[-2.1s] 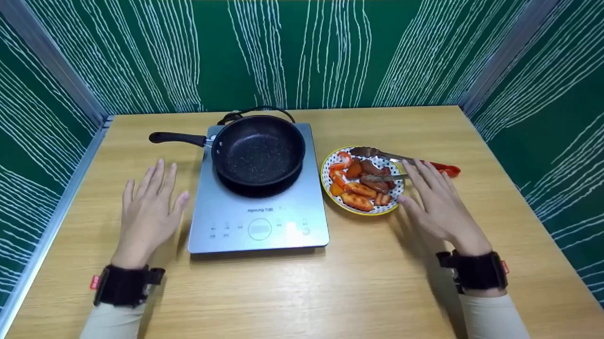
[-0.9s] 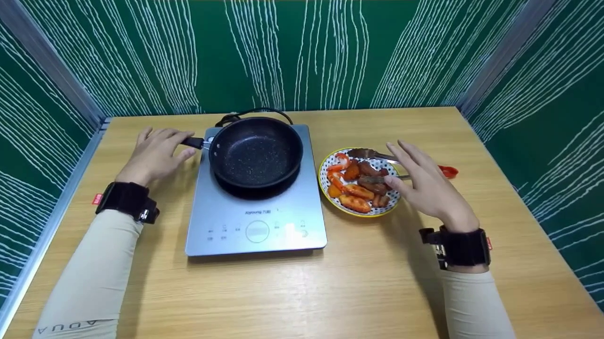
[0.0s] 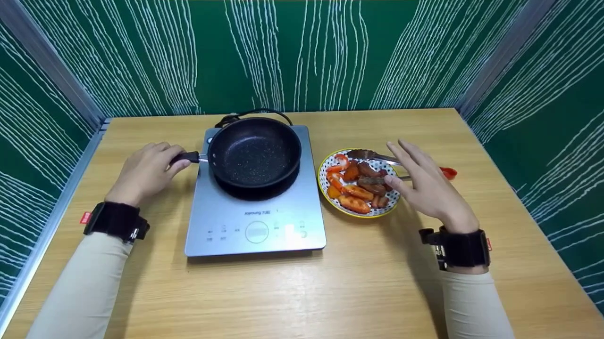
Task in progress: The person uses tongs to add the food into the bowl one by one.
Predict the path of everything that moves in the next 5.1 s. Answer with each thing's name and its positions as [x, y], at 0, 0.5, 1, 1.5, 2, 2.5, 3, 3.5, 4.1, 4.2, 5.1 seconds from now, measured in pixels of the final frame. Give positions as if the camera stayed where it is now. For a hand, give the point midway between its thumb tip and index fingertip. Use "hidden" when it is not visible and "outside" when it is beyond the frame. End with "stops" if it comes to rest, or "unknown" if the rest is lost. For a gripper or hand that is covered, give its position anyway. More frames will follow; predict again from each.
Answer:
metal tongs with red end: [394, 167] [394, 167] [394, 167] [394, 167] [394, 167] [394, 167] [394, 167] [400, 170] [397, 174] [398, 175] [411, 185]
left hand: [200, 158] [201, 172] [208, 185] [214, 196] stops

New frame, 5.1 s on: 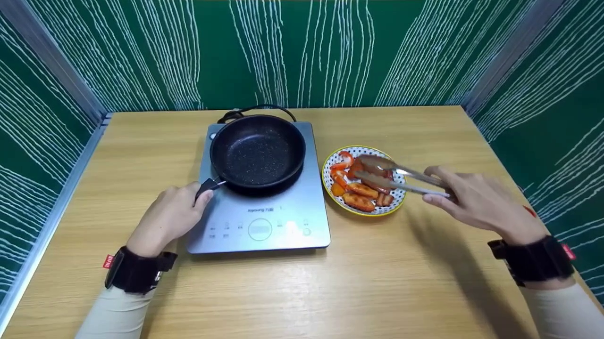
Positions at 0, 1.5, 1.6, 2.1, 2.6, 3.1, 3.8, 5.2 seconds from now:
metal tongs with red end: [420, 184] [415, 207] [416, 207] [419, 208] [419, 207] [418, 197] [397, 169] [298, 138]
orange chicken wing: [359, 202] [359, 202] [359, 202] [361, 201] [359, 198] [356, 187] [336, 153] [256, 137]
right hand: [435, 188] [431, 213] [433, 214] [439, 216] [439, 212] [438, 201] [414, 174] [318, 138]

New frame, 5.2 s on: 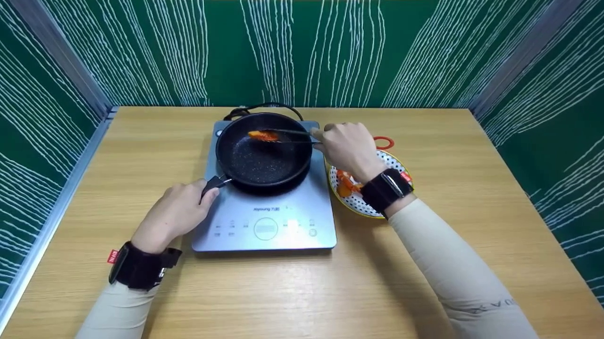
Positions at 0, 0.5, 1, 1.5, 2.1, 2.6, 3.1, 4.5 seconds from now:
metal tongs with red end: [307, 137] [302, 136] [298, 135] [299, 136] [305, 138] [308, 136] [323, 134] [427, 192]
right hand: [326, 138] [322, 137] [317, 130] [315, 134] [323, 138] [325, 137] [340, 134] [443, 197]

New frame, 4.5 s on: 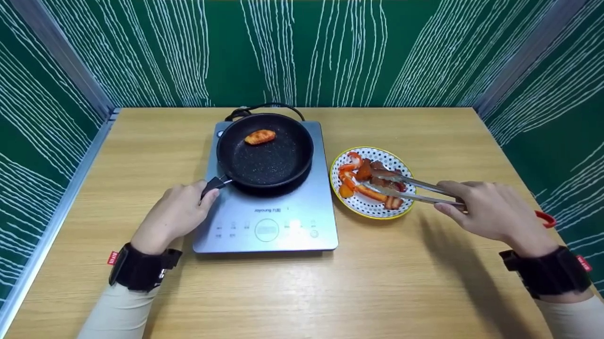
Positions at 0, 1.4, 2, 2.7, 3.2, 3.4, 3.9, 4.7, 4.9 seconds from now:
metal tongs with red end: [429, 193] [429, 201] [430, 193] [385, 157] [323, 152] [305, 154] [288, 150] stops
orange chicken wing: [371, 193] [375, 190] [372, 178] [324, 134] [265, 142] [252, 146] [247, 148] stops
right hand: [446, 198] [447, 205] [448, 198] [405, 160] [344, 156] [325, 154] [307, 151] stops

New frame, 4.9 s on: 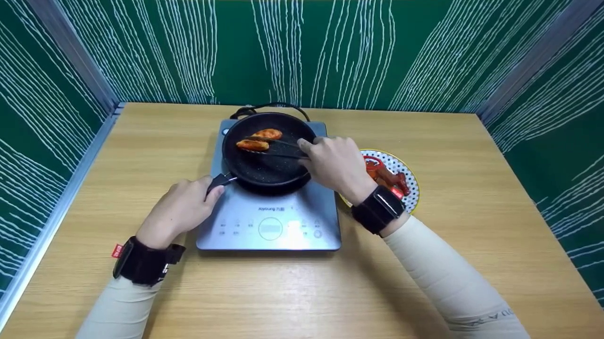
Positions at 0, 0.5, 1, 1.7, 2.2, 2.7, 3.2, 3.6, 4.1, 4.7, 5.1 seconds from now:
metal tongs with red end: [294, 151] [295, 150] [314, 150] [418, 179] [446, 204] [452, 209] [449, 208] [444, 207] [449, 207] [450, 203] [446, 195]
small pork belly piece: [393, 204] [393, 204] [393, 204] [393, 204] [393, 204] [393, 204] [393, 204] [393, 204] [393, 203] [393, 201] [387, 188]
right hand: [310, 150] [312, 151] [332, 150] [432, 183] [463, 209] [469, 215] [465, 214] [462, 213] [465, 213] [468, 209] [466, 201]

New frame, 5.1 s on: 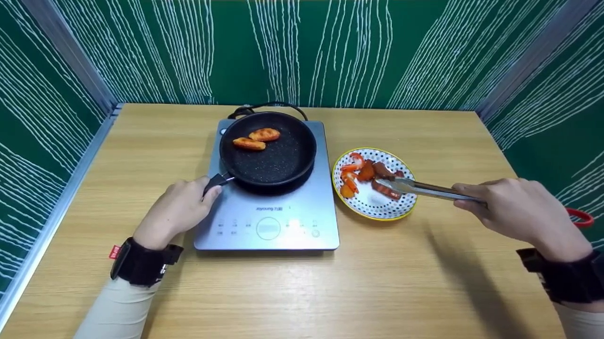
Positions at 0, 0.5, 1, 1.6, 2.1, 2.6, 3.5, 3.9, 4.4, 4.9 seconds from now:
metal tongs with red end: [444, 193] [384, 158] [343, 144] [327, 141] [321, 144] [325, 146] [383, 153] [417, 173] [438, 196] [444, 204]
small pork belly piece: [385, 186] [320, 141] [288, 128] [288, 136] stops
right hand: [465, 199] [404, 164] [359, 145] [351, 142] [347, 143] [346, 145] [396, 155] [434, 176] [453, 197] [461, 208]

